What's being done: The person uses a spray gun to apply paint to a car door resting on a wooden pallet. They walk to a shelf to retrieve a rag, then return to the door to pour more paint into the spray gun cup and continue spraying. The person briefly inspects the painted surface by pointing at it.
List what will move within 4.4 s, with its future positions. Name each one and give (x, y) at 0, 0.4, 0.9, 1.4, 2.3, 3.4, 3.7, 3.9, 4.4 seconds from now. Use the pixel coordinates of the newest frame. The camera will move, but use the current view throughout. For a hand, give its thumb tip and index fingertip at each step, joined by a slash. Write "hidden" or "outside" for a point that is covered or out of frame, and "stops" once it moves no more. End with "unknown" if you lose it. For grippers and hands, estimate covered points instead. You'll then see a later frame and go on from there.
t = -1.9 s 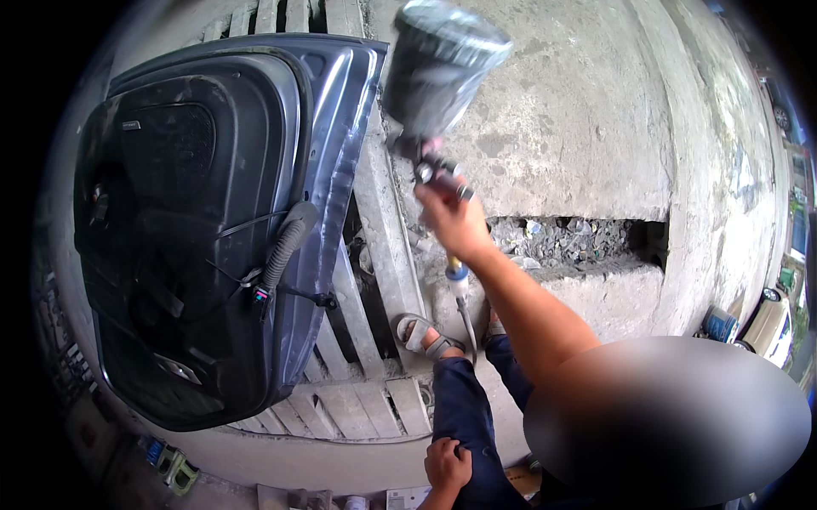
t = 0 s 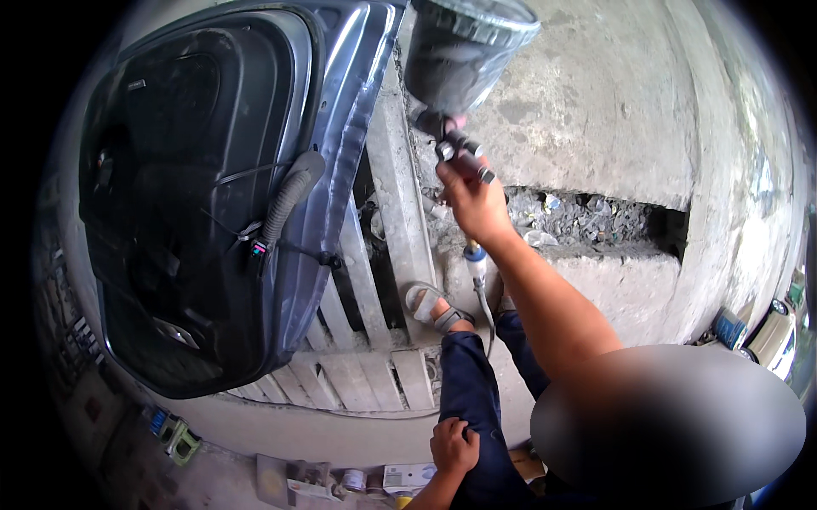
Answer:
paint spray gun with cup: (448, 112) (413, 202) (436, 179) (400, 294) (385, 318) (385, 285) (418, 220) (432, 204) (388, 245)
round spray cup lid: (476, 11) (398, 107) (449, 76) (392, 213) (368, 245) (389, 202) (460, 127) (488, 107) (396, 154)
air hose: (488, 319) (498, 356) (488, 358) (471, 404) (460, 406) (460, 396) (450, 371) (452, 363) (462, 377)
left hand: (469, 431)/(466, 425) (475, 431)/(471, 425) (485, 447)/(479, 441) (471, 456)/(466, 451) stops
right hand: (437, 178)/(449, 173) (418, 252)/(433, 247) (433, 232)/(439, 233) (401, 329)/(408, 321) (391, 345)/(399, 339) (393, 322)/(401, 317) (411, 272)/(420, 266) (418, 253)/(429, 249) (396, 287)/(405, 283)

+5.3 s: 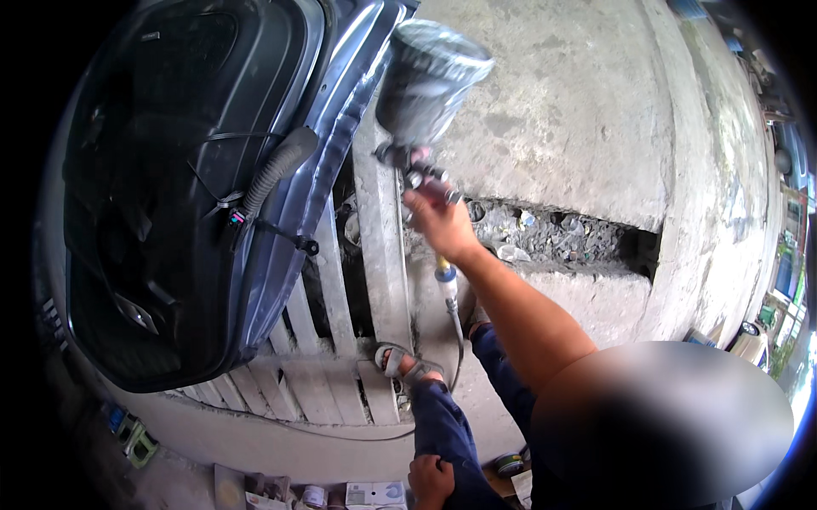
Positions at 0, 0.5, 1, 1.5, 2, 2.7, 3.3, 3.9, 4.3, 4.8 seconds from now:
paint spray gun with cup: (412, 140) (479, 70) (428, 166) (369, 291) (368, 300) (424, 187) (521, 188) (594, 497) (658, 470) (677, 438)
round spray cup lid: (443, 46) outside (457, 72) (375, 211) (369, 220) (475, 85) (602, 119) (651, 449) (704, 424) (720, 388)
air hose: (458, 338) (459, 299) (456, 361) (442, 411) (432, 412) (437, 369) (475, 390) outside hidden hidden
left hand: (443, 462)/(438, 458) (446, 461)/(442, 458) (448, 462)/(442, 459) (447, 466)/(442, 461) (448, 467)/(443, 462) (446, 466)/(441, 461) (442, 464)/(432, 458) outside/(410, 494) outside outside
right hand: (410, 192)/(419, 196) (453, 124)/(461, 129) (415, 220)/(423, 217) (375, 329)/(383, 322) (366, 336)/(376, 329) (412, 233)/(416, 238) (493, 243)/(495, 239) outside/(576, 502) (638, 494)/(654, 468) (654, 471)/(662, 446)

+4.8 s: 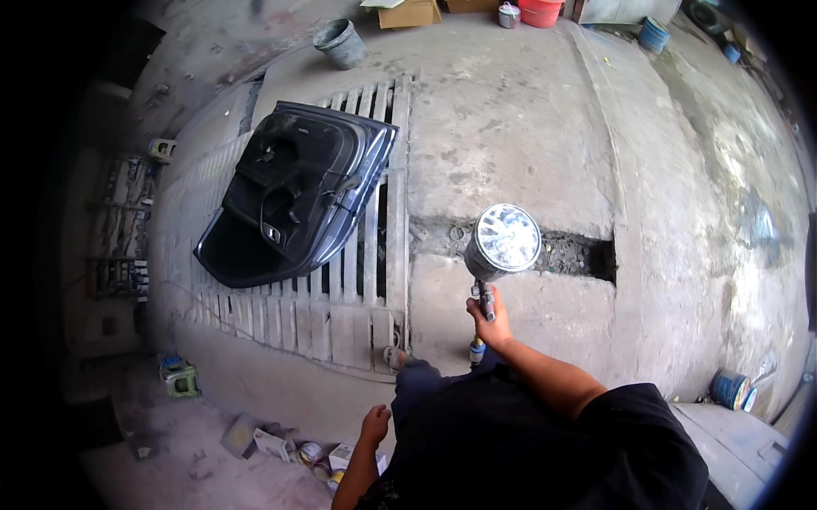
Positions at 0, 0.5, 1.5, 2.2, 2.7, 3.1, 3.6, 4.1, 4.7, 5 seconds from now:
paint spray gun with cup: (486, 278) (473, 286) (473, 297) (450, 285) (382, 352) (316, 398) (280, 416) (204, 438) (126, 393) (119, 348)
round spray cup lid: (508, 237) (493, 246) (492, 253) (481, 237) (382, 309) (284, 383) (243, 414) (161, 413) (87, 392) (86, 331)
air hose: hidden hidden (454, 389) (419, 396) (382, 425) hidden hidden hidden (264, 455) (231, 423)
left hand: (388, 411)/(385, 407) (388, 413)/(386, 409) (430, 482)/(432, 477) (427, 484)/(429, 478) (405, 476)/(408, 469) (396, 451)/(395, 445) (384, 447)/(388, 444) (352, 443)/(344, 432) (346, 463)/(349, 462) (308, 456)/(312, 459)
right hand: (471, 304)/(480, 289) (461, 313)/(467, 298) (459, 323)/(465, 309) (440, 320)/(444, 308) (374, 374)/(376, 361) (326, 412)/(319, 390) (301, 428)/(287, 407) (226, 456)/(219, 441) (140, 406)/(146, 400) (134, 364)/(137, 359)

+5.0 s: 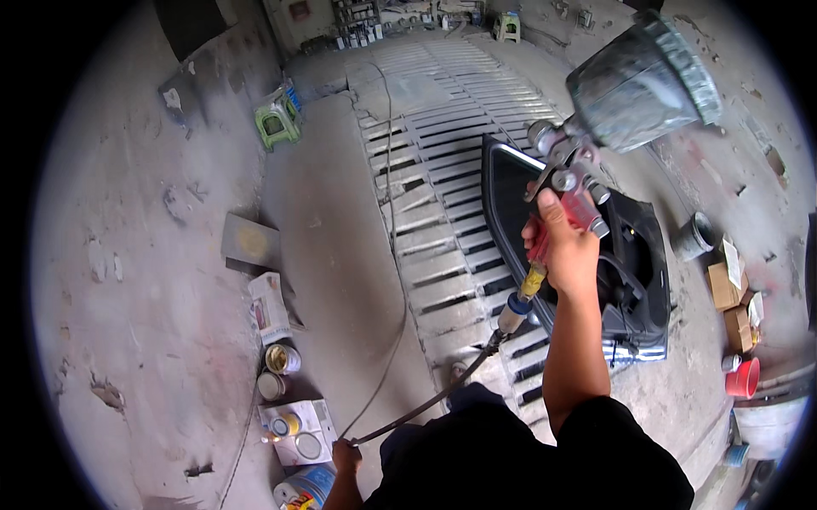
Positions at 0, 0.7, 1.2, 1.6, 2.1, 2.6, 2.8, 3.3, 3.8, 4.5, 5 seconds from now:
paint spray gun with cup: (581, 140) (410, 75) (381, 55) (363, 28) (349, 17) (353, 9) (352, 3) outside outside outside outside
round spray cup lid: (680, 66) (441, 19) (408, 19) outside outside outside outside outside outside outside outside
air hose: (421, 408) (287, 245) (281, 165) (271, 116) (277, 91) (295, 63) (296, 53) (310, 41) (322, 33) (347, 0) (345, 4)
left hand: (353, 441)/(350, 447) (286, 272)/(282, 274) (274, 198)/(270, 200) (265, 155)/(265, 154) (276, 122)/(275, 123) (287, 92)/(285, 94) (294, 81)/(291, 83) (307, 64)/(304, 67) (320, 59)/(316, 63) (345, 22)/(343, 25) (362, 1)/(359, 0)
right hand: (546, 192)/(538, 190) (393, 103)/(398, 108) (367, 72)/(369, 77) (351, 42)/(353, 44) (341, 27)/(343, 29) (346, 16)/(349, 17) (346, 10)/(347, 11) (345, 2)/(348, 2) outside outside outside/(362, 1)

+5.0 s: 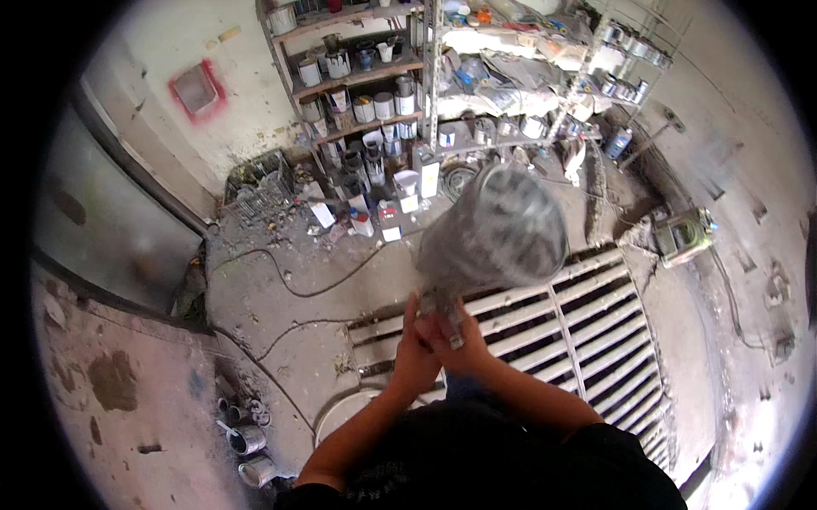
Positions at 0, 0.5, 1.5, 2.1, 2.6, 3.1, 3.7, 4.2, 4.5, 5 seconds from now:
paint spray gun with cup: (453, 280) (412, 238) (399, 155) (399, 156) (377, 177) (339, 214) (328, 224) (329, 216) (328, 214) (330, 207)
round spray cup lid: (514, 224) (446, 207) (408, 113) (390, 72) (365, 65) (412, 122) (437, 163) stops
air hose: (338, 400) (333, 339) (326, 232) (313, 202) (295, 228) (354, 248) (366, 269) (367, 262) (368, 259) (371, 251)
left hand: (447, 334)/(417, 292) (409, 269)/(390, 244) (401, 177)/(386, 165) (401, 164)/(399, 156) (372, 188)/(367, 176) (340, 226)/(334, 220) (330, 238)/(319, 236) (330, 234)/(315, 226) (329, 232)/(313, 222) (329, 225)/(312, 215)
right hand: (421, 331)/(437, 300) (480, 174)/(472, 177) (398, 99)/(395, 83) (409, 82)/(380, 67) (379, 72)/(356, 60) (408, 124)/(413, 122) (431, 161)/(440, 165) stops

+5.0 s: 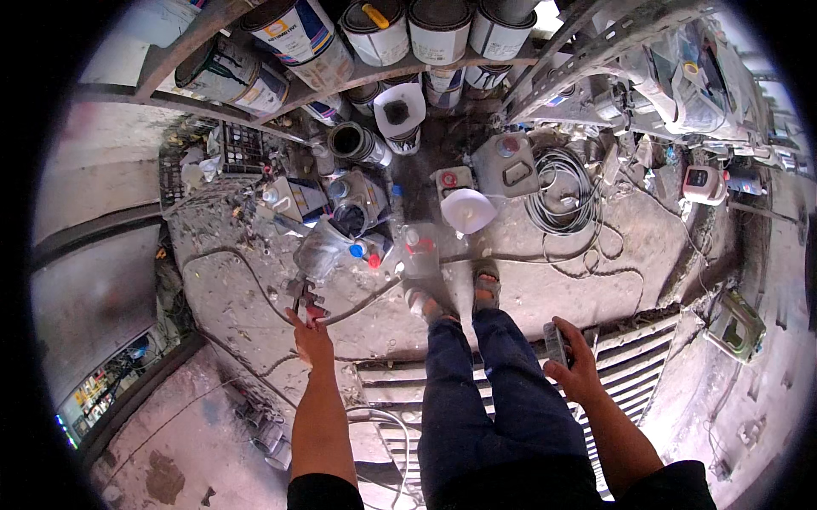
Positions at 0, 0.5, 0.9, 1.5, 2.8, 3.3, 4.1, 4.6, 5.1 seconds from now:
paint spray gun with cup: (313, 272) (306, 268) (307, 266) (303, 269) (301, 269) (302, 269) (305, 272) (309, 273) (168, 316)
round spray cup lid: (555, 347) (567, 339) (577, 339) (581, 338) (578, 334) (577, 336) (574, 338) (566, 334) (565, 333)
air hose: (393, 421) (393, 435) (385, 432) hidden (378, 436) (380, 435) (383, 432) (379, 431) (341, 417)
left hand: (318, 324)/(285, 310) (307, 325)/(275, 308) (307, 327)/(275, 307) (305, 323)/(273, 306) (305, 325)/(274, 305) (308, 327)/(275, 308) (307, 330)/(279, 310) (316, 330)/(297, 314) (220, 332)/(224, 346)
right hand: (546, 367)/(557, 324) (561, 359)/(568, 319) (569, 356)/(578, 318) (570, 354)/(583, 317) (571, 349)/(579, 312) (571, 350)/(578, 314) (567, 354)/(575, 317) (560, 353)/(567, 313) (555, 357)/(568, 302)

